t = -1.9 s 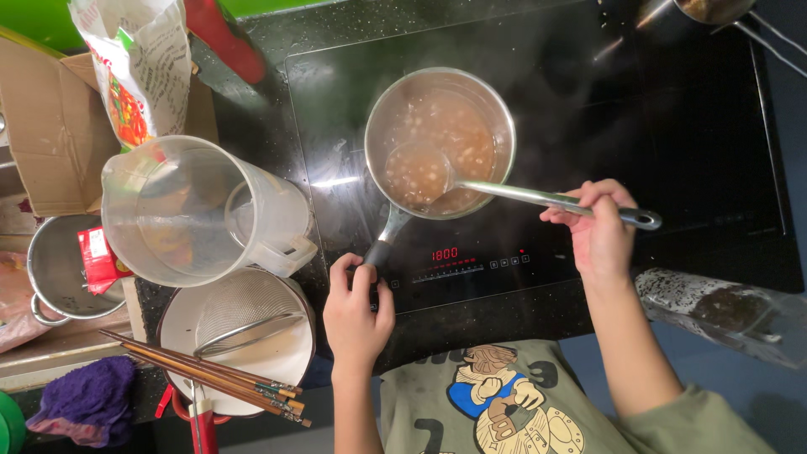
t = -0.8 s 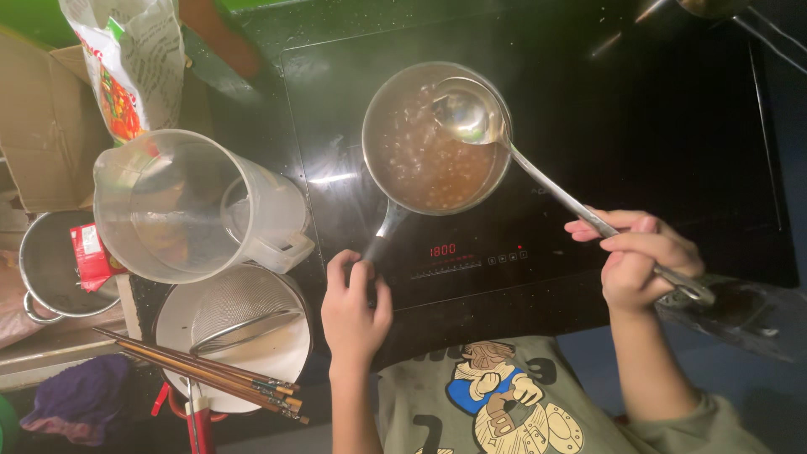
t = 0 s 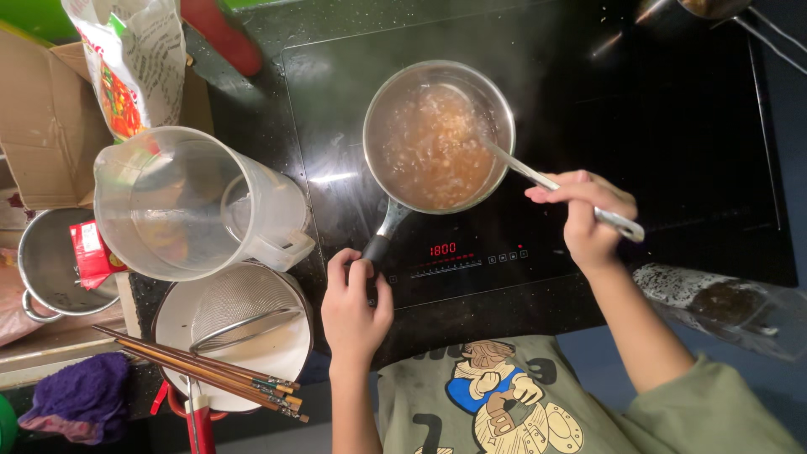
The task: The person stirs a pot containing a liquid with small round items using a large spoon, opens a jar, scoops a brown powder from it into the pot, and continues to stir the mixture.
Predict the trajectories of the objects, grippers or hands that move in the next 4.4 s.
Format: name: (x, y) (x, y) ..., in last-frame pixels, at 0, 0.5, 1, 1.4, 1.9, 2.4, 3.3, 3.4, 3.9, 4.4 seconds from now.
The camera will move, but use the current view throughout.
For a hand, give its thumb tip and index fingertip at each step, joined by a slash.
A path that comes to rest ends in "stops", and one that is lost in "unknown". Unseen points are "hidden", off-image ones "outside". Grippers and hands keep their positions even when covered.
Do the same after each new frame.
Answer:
long-handled steel ladle: (521, 169) (494, 183) (500, 190) (493, 202) (480, 222) (465, 234) (463, 237) (480, 219) (498, 193) (526, 185)
right hand: (575, 183)/(551, 196) (559, 189)/(549, 201) (579, 193)/(575, 203) (573, 213)/(562, 226) (545, 255)/(536, 264) (525, 281)/(512, 289) (518, 281)/(504, 296) (546, 255)/(535, 264) (582, 219)/(579, 223) (606, 219)/(598, 223)

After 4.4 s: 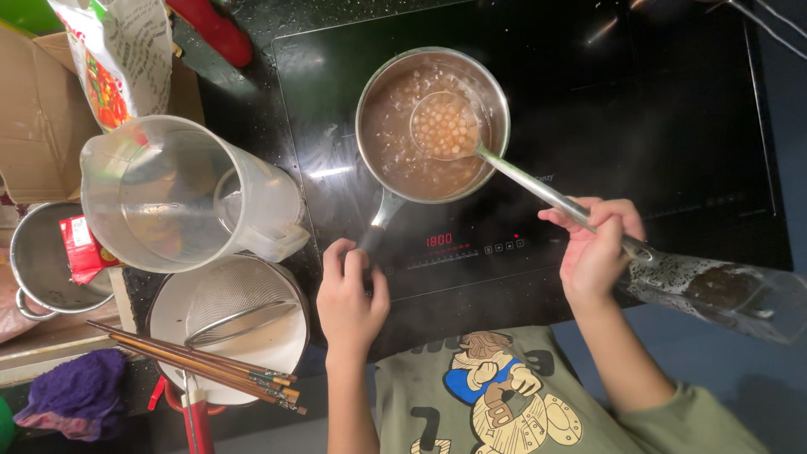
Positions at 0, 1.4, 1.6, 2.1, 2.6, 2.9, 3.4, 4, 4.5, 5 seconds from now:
long-handled steel ladle: (522, 178) (481, 183) (498, 194) (531, 149) (499, 181) (555, 166) (488, 158) (555, 153) (493, 168) (555, 157)
right hand: (603, 210)/(595, 214) (527, 197)/(517, 217) (555, 203)/(544, 223) (578, 155)/(554, 174) (556, 179)/(540, 197) (607, 163)/(580, 178) (542, 164)/(525, 177) (608, 149)/(581, 159) (545, 169)/(529, 186) (609, 156)/(582, 165)

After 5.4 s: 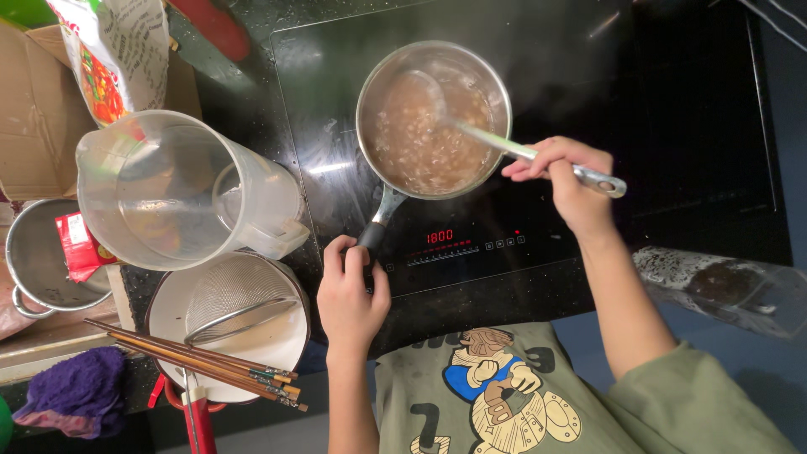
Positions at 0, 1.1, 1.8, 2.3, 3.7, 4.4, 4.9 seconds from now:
long-handled steel ladle: (494, 141) (536, 183) (534, 183) (502, 185) (479, 161) (516, 191) (481, 183)
right hand: (550, 157)/(534, 171) (618, 206)/(600, 227) (564, 201)/(547, 213) (570, 188)/(567, 198) (505, 214)/(498, 216) (550, 190)/(541, 209) (552, 199)/(543, 206)

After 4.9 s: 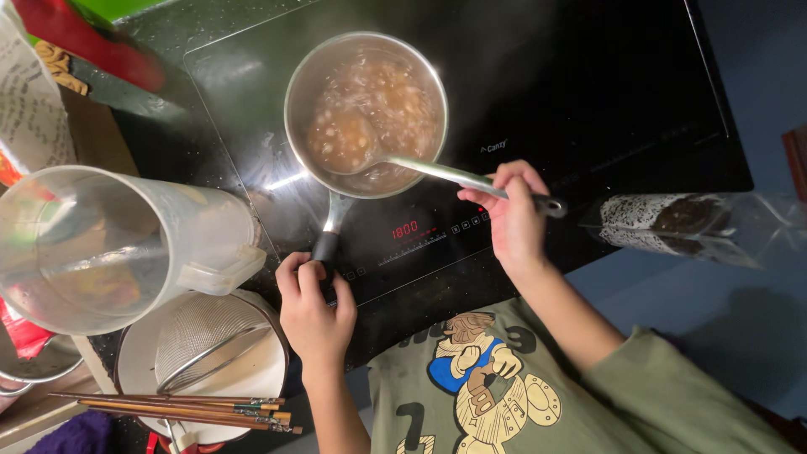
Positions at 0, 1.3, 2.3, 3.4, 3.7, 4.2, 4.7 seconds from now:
long-handled steel ladle: (435, 170) (453, 175) (459, 168) (469, 175) (454, 170) (442, 153) (444, 170)
right hand: (507, 175)/(500, 184) (474, 190)/(464, 201) (539, 170)/(535, 180) (533, 215)/(517, 228) (486, 202)/(473, 213) (483, 168)/(471, 180) (511, 170)/(510, 179)

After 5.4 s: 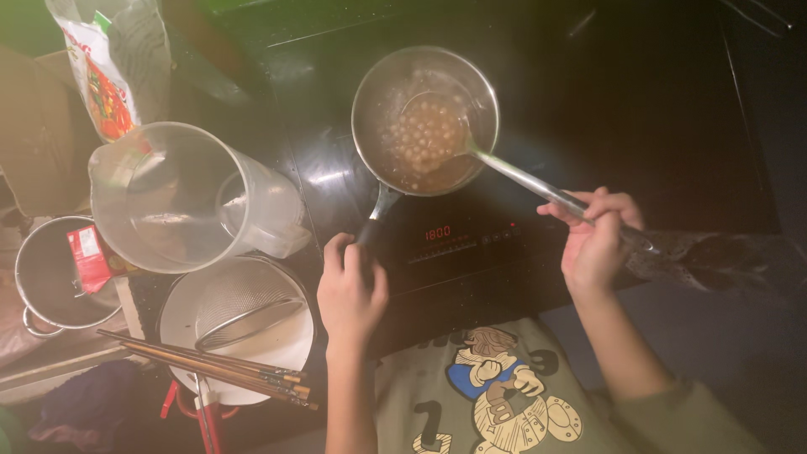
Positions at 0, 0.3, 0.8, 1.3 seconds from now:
long-handled steel ladle: (520, 177) (526, 180) (527, 188) (523, 193)
right hand: (602, 198)/(592, 209) (610, 203)/(592, 218) (597, 227)/(573, 241) (579, 232)/(557, 242)

